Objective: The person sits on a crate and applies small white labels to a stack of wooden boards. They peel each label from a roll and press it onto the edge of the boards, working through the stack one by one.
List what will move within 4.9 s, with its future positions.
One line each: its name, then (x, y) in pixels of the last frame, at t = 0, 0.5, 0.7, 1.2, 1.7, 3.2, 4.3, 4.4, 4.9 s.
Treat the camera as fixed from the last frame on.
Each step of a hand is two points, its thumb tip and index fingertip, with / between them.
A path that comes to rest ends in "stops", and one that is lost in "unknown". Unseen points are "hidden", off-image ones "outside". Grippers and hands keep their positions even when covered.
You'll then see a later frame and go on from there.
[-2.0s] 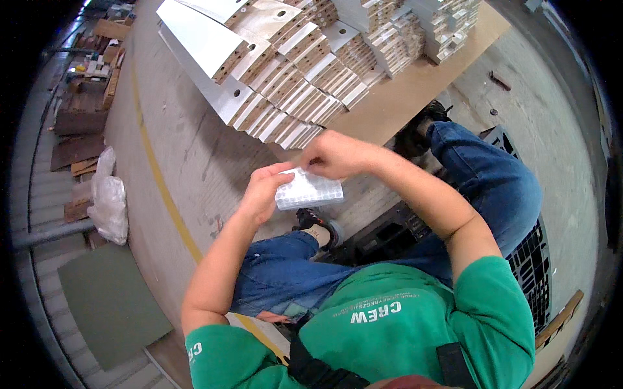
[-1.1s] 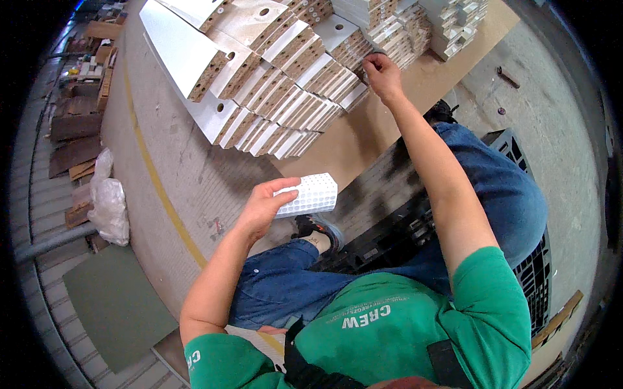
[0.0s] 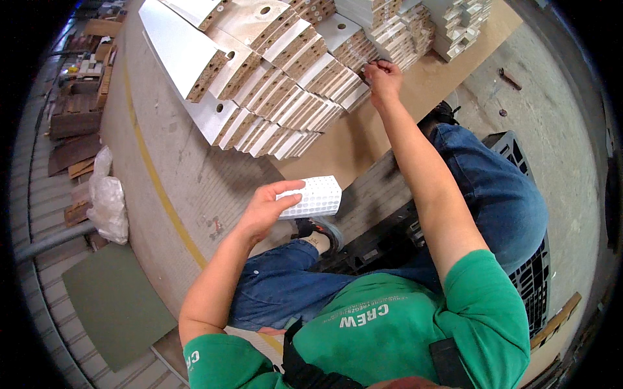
white sheet of small round labels: (311, 197) (312, 197) (311, 197) (313, 197) (311, 195) (290, 197) (301, 192) stops
left hand: (300, 198)/(305, 186) (300, 199)/(305, 185) (299, 200)/(305, 187) (300, 200)/(306, 187) (299, 200)/(305, 187) (274, 182)/(272, 166) (288, 187)/(289, 175) unknown
right hand: (364, 64)/(375, 63) (371, 68)/(380, 70) (372, 70)/(381, 68) (369, 66)/(381, 66) (371, 70)/(369, 67) (314, 168)/(306, 162) (372, 73)/(372, 69) (372, 74)/(374, 69) (381, 83)/(384, 75)

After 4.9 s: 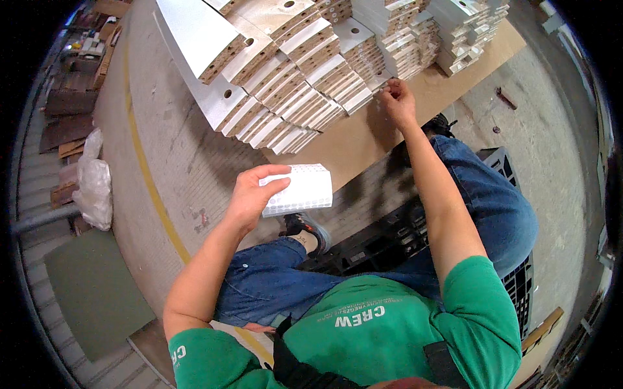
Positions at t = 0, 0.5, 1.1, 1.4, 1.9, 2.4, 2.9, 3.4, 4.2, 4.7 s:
white sheet of small round labels: (300, 189) (301, 190) (297, 186) (296, 188) (292, 182) (286, 192) (289, 184) (296, 187) (293, 182) (264, 186)
left hand: (288, 183)/(290, 172) (291, 186)/(293, 174) (285, 184)/(288, 171) (285, 184)/(288, 170) (284, 181)/(284, 166) (279, 179)/(279, 163) (276, 177)/(277, 163) (285, 185)/(287, 171) (285, 182)/(287, 171) (258, 193)/(246, 159)
right hand: (383, 90)/(386, 83) (384, 89)/(389, 83) (382, 92)/(385, 78) (379, 94)/(379, 74) (324, 129)/(321, 124) (296, 171)/(291, 165) (358, 97)/(358, 97) (384, 93)/(385, 87) (383, 90)/(386, 87) (286, 174)/(275, 140)

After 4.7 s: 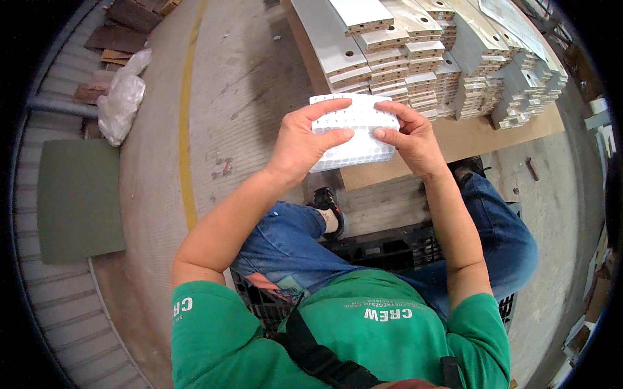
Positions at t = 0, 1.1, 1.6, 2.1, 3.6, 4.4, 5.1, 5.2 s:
white sheet of small round labels: (354, 134) (365, 140) (361, 169) (356, 174) (369, 160) (369, 161) (356, 158) (356, 156)
left hand: (353, 135)/(351, 105) (344, 123)/(347, 124) (355, 148)/(361, 135) (348, 149)/(359, 141) (356, 156)/(360, 142) (355, 157)/(360, 143) (355, 147)/(363, 133) (355, 147)/(364, 135)
right hand: (377, 132)/(376, 105) (389, 126)/(385, 122) (364, 144)/(357, 134) (356, 158)/(358, 148) (426, 41)/(430, 33) (428, 54)/(434, 45) (373, 139)/(364, 129) (371, 141)/(360, 130)

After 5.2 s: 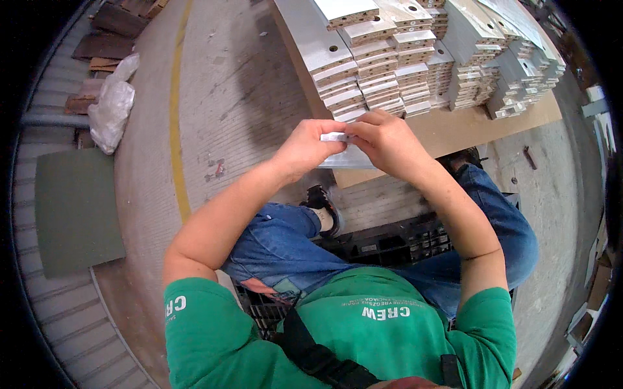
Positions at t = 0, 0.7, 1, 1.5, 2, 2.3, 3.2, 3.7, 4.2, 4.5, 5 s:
white sheet of small round labels: (346, 156) (341, 161) (350, 151) (351, 151) (353, 152) (353, 154) (352, 143) (345, 146) (339, 151) (343, 144) (344, 147)
left hand: (344, 147)/(353, 133) (338, 144)/(346, 130) (340, 146)/(345, 133) (341, 148)/(348, 135) (343, 148)/(349, 134) (343, 149)/(350, 137) (345, 142)/(344, 125) (341, 138)/(342, 122) (335, 129)/(335, 121) (335, 129)/(336, 122) (338, 132)/(340, 126)
right hand: (360, 140)/(348, 129) (361, 147)/(357, 139) (421, 56)/(417, 55) (421, 49)/(423, 52) (415, 58)/(420, 55) (424, 60)/(433, 58) (409, 85)/(413, 85) (365, 130)/(361, 122) (364, 137)/(361, 131) (415, 78)/(408, 76) (412, 67)/(414, 67)

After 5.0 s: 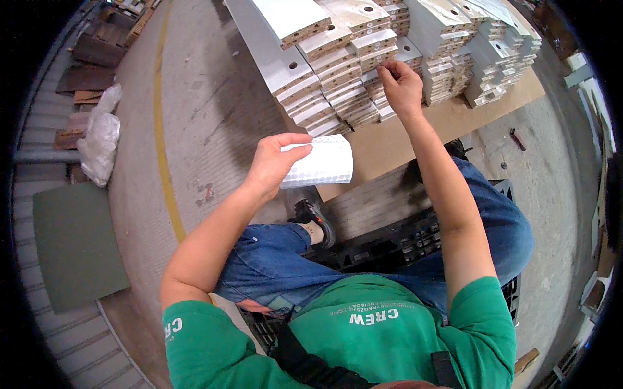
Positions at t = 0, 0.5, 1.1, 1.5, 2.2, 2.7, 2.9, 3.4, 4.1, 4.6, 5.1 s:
white sheet of small round labels: (319, 161) (322, 163) (323, 166) (325, 167) (324, 162) (316, 159) (317, 160) (319, 159) (319, 154) (311, 144) (311, 147)
left hand: (310, 148)/(313, 141) (313, 150)/(315, 143) (313, 154)/(316, 146) (315, 154)/(317, 145) (316, 153)/(316, 142) (308, 148)/(308, 136) (308, 149)/(308, 137) (311, 152)/(311, 139) (312, 152)/(310, 137) (307, 146)/(306, 131) (306, 144)/(305, 130)
right hand: (381, 69)/(383, 68) (380, 71)/(382, 68) (380, 65)/(382, 62) (381, 69)/(389, 61) (375, 101)/(375, 99) (349, 144)/(345, 136) (346, 142)/(343, 136) (383, 82)/(384, 80) (373, 103)/(375, 101) (343, 135)/(340, 127) (342, 134)/(341, 128)

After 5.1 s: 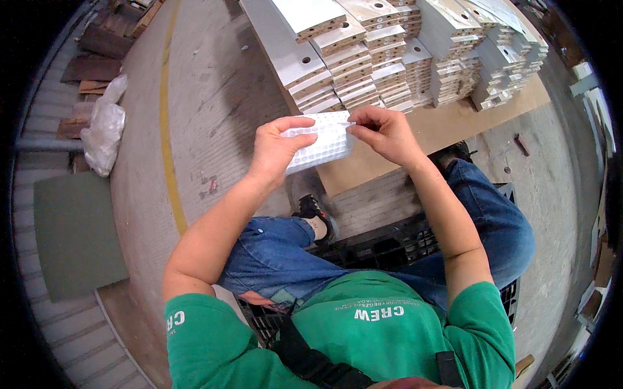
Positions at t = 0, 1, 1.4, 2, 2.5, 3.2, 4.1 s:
white sheet of small round labels: (320, 141) (318, 145) (321, 147) (327, 149) (325, 131) (335, 138) (330, 146)
left hand: (316, 138)/(315, 125) (312, 139)/(310, 124) (313, 140)/(312, 127) (320, 146)/(320, 133) (318, 126)/(318, 111) (324, 135)/(322, 126) (313, 136)/(317, 127)
right hand: (352, 130)/(351, 124) (350, 130)/(350, 126) (391, 90)/(390, 89) (396, 82)/(399, 81) (364, 123)/(358, 102) (347, 132)/(346, 120) (360, 118)/(361, 105)

